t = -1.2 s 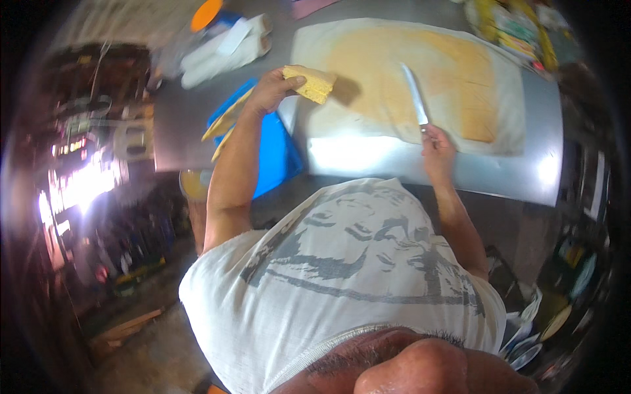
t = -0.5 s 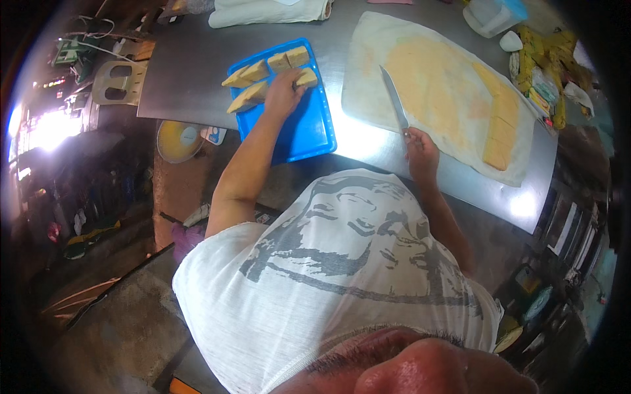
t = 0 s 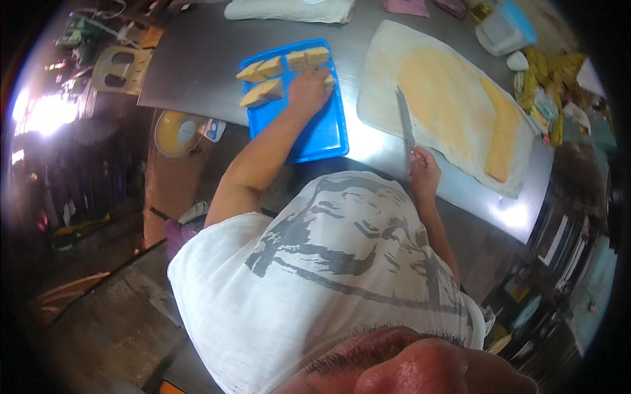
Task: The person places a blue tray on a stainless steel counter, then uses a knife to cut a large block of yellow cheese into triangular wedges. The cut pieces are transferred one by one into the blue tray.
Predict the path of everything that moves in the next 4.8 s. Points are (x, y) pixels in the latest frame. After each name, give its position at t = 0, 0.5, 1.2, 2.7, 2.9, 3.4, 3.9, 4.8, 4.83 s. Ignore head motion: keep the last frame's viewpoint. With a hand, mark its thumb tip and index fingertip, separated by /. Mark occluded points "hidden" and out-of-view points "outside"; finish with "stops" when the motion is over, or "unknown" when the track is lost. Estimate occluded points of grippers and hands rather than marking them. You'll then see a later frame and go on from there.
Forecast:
kitchen knife: (406, 123) (394, 119) (453, 139) (471, 205) (479, 202) (478, 175) (419, 118) (371, 111) (370, 111)
yellow cheese wedge: (326, 80) (294, 84) hidden (291, 84) stops
yellow cheese wedge: (496, 173) (496, 173) (496, 173) (488, 175) (485, 168) (466, 142) (325, 75) stops
left hand: (328, 89)/(326, 72) (288, 83)/(289, 77) (397, 87)/(398, 67) (478, 175)/(490, 171) (478, 171)/(487, 164) (457, 145)/(460, 133) (329, 85)/(325, 73) (322, 88)/(316, 72) (320, 88)/(313, 71)
right hand: (413, 153)/(413, 150) (404, 148)/(405, 144) (445, 166)/(447, 161) (464, 231)/(467, 225) (472, 233)/(475, 228) (475, 205)/(475, 199) (435, 158)/(435, 150) (395, 142)/(394, 135) (394, 142)/(393, 135)

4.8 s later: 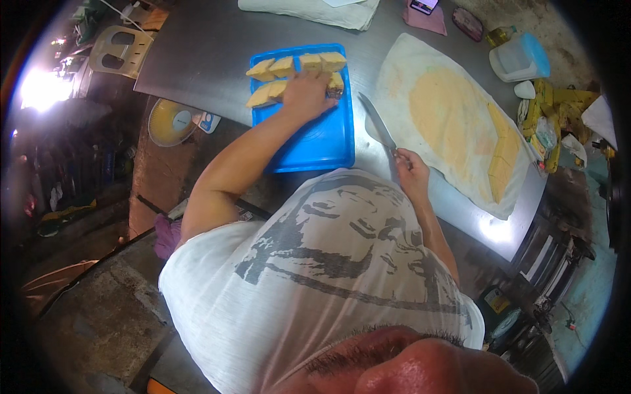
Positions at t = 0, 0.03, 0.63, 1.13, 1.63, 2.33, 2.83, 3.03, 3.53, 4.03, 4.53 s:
kitchen knife: (379, 125) (378, 125) (385, 115) (392, 120) (391, 124) (388, 123) (391, 124) (394, 123) (397, 128) (400, 135) (403, 140)
yellow cheese wedge: (261, 71) (261, 71) (264, 70) (266, 70) (264, 71) (275, 68) stops
left hand: (334, 97)/(329, 79) (331, 97)/(326, 78) (287, 59)/(280, 45) (273, 59)/(265, 46) (260, 79)/(251, 58) (281, 76)/(273, 59) (252, 61)/(245, 53) (239, 52)/(240, 53) (263, 46)/(267, 58) (269, 43)/(270, 57) (266, 46)/(262, 59)
right hand: (399, 159)/(399, 151) (398, 158)/(398, 151) (399, 146)/(400, 140) (403, 151)/(403, 146) (404, 154)/(404, 149) (402, 155)/(402, 149) (405, 155)/(405, 150) (407, 155)/(407, 150) (410, 161)/(410, 155) (408, 168)/(410, 162) (412, 173)/(413, 167)

